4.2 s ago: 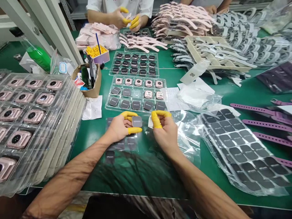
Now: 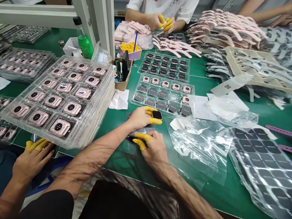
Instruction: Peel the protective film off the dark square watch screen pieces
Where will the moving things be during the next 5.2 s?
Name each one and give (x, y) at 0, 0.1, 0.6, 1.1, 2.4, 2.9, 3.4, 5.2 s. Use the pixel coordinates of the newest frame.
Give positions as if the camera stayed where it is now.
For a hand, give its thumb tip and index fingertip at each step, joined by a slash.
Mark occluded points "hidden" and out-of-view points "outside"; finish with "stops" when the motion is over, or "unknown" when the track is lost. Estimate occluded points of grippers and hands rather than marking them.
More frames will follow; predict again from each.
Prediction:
pink square smartwatch body: (156, 115) (157, 116) (161, 120) hidden (163, 123) (163, 117) (162, 120) hidden
pink square smartwatch body: (186, 100) (186, 100) (186, 100) (186, 100) (186, 100) (186, 100) (186, 100) (193, 97)
dark square screen film: hidden hidden (168, 120) (163, 123) (163, 123) (162, 117) hidden hidden
left hand: (163, 125)/(159, 113) (164, 125)/(159, 113) (163, 130)/(163, 117) unknown
right hand: (141, 140)/(135, 137) (145, 144)/(136, 141) (170, 119)/(172, 117) (167, 121)/(167, 119) (166, 120)/(167, 119) (171, 117)/(169, 115) (164, 119)/(166, 115) (150, 129)/(149, 127)

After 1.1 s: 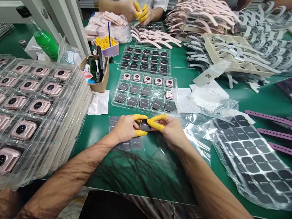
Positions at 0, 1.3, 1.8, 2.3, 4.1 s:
pink square smartwatch body: hidden (145, 126) (143, 120) (143, 122) hidden
pink square smartwatch body: (169, 94) (169, 94) (169, 94) (169, 94) (175, 92)
dark square screen film: (146, 126) (145, 126) (143, 120) hidden hidden
right hand: (148, 124)/(150, 121) (147, 123)/(150, 121) (151, 119)/(150, 117) (145, 122)/(148, 116) (133, 134)/(133, 131)

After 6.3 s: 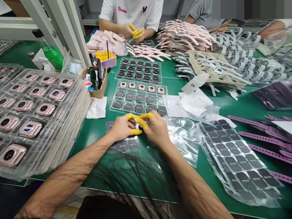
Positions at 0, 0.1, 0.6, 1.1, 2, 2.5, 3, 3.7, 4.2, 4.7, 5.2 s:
pink square smartwatch body: (138, 124) (139, 125) (136, 118) (136, 119) (143, 131) (143, 131) (133, 112) (162, 101) stops
pink square smartwatch body: (161, 90) (161, 90) (161, 90) (161, 90) (161, 90) (161, 90) (161, 90) (164, 88) (167, 89) (140, 125) (138, 128)
small white wiping cloth: (137, 123) (140, 123) (151, 119) stops
dark square screen film: hidden hidden hidden hidden (144, 132) (144, 131) (133, 112) hidden hidden hidden hidden
left hand: (141, 134)/(140, 122) (141, 134)/(140, 122) (142, 128)/(137, 114) (141, 126)/(136, 116) (144, 140)/(145, 128) (144, 140)/(144, 129) (141, 120)/(134, 109) (162, 90)/(162, 88) (163, 91)/(161, 93) (146, 134)/(140, 118) (142, 136)/(140, 123)
right hand: (143, 123)/(142, 122) (142, 123)/(141, 123) (135, 146)/(133, 135) (136, 136)/(133, 137) (145, 127)/(148, 126) (143, 129)/(146, 126) (132, 136)/(132, 133) (128, 138)/(130, 136) (129, 142)/(131, 140) (142, 124)/(141, 120) (145, 125)/(144, 126)

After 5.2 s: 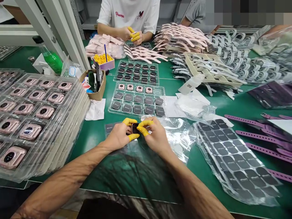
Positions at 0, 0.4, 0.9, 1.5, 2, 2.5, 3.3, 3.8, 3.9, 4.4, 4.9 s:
pink square smartwatch body: (136, 128) (135, 126) (134, 127) (134, 126) (129, 121) (130, 121) (137, 133) (137, 132) (137, 129) (158, 90) (159, 92)
small white wiping cloth: (148, 120) (147, 120) (134, 124) (147, 123) (156, 124) stops
dark square screen film: hidden hidden hidden hidden hidden (146, 161) (137, 132) (137, 132) (137, 129) hidden hidden
left hand: (139, 136)/(137, 124) (140, 136)/(134, 121) (136, 137)/(136, 125) (137, 135)/(134, 123) (134, 126)/(129, 119) (136, 130)/(131, 119) (138, 141)/(139, 128) (139, 141)/(139, 128) (139, 138)/(137, 125) (160, 98)/(156, 90) (147, 89)/(150, 91)
right hand: (142, 126)/(141, 127) (151, 120)/(154, 118) (137, 128)/(134, 128) (142, 124)/(141, 122) (123, 142)/(123, 137) (141, 149)/(142, 152) (138, 130)/(141, 128) (140, 127)/(144, 124) (146, 122)/(149, 121) (126, 137)/(126, 133) (126, 135)/(125, 132)

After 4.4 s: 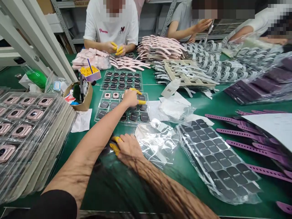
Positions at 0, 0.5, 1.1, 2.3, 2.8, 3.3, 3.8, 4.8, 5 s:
pink square smartwatch body: (133, 97) (134, 96) (115, 137) (114, 139) (112, 134) (117, 135) (120, 139) (122, 108) (132, 96)
small clear sheet of dark screen films: (107, 149) (103, 150) (105, 156) (105, 156) (105, 155) (99, 158) (99, 158) (103, 146) (104, 146)
small white wiping cloth: (141, 130) (141, 130) hidden (119, 135) (134, 126) stops
dark square screen film: hidden hidden hidden hidden hidden (113, 163) (120, 140) hidden hidden
left hand: (144, 105)/(140, 97) (132, 97)/(134, 98) (123, 140)/(118, 135) (122, 147)/(123, 133) (118, 140)/(118, 129) (122, 145)/(122, 130) (125, 147)/(126, 133) (130, 116)/(126, 105) (133, 101)/(131, 93)
right hand: (112, 146)/(113, 142) (112, 145)/(111, 141) (128, 139)/(120, 134) (120, 135)/(121, 134) (103, 161)/(97, 157) (116, 156)/(115, 152) (121, 139)/(126, 135) (110, 148)/(109, 142) (110, 148)/(109, 142)

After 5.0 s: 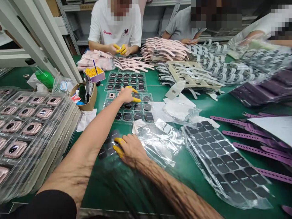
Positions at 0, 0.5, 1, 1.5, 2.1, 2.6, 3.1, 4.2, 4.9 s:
pink square smartwatch body: (128, 97) (128, 95) (120, 139) (119, 132) (122, 135) (110, 123) (116, 132) (125, 140) (124, 137)
small clear sheet of dark screen films: (109, 146) (106, 148) (111, 152) (111, 152) (111, 152) (112, 148) (111, 151) (108, 151) (108, 151)
small white wiping cloth: (138, 126) (138, 126) (138, 127) (138, 127) (127, 135) (142, 129) stops
left hand: (137, 102)/(135, 94) (128, 98)/(129, 99) (129, 148)/(125, 140) (125, 140)/(121, 127) (124, 145)/(125, 132) (115, 128)/(112, 120) (120, 136)/(120, 129) (126, 148)/(127, 135) (128, 146)/(126, 133)
right hand: (115, 147)/(114, 141) (113, 148)/(112, 143) (132, 141)/(125, 140) (140, 128)/(142, 120) (123, 136)/(122, 134) (119, 141)/(117, 132) (121, 143)/(117, 145) (124, 138)/(128, 135) (123, 138)/(126, 131)

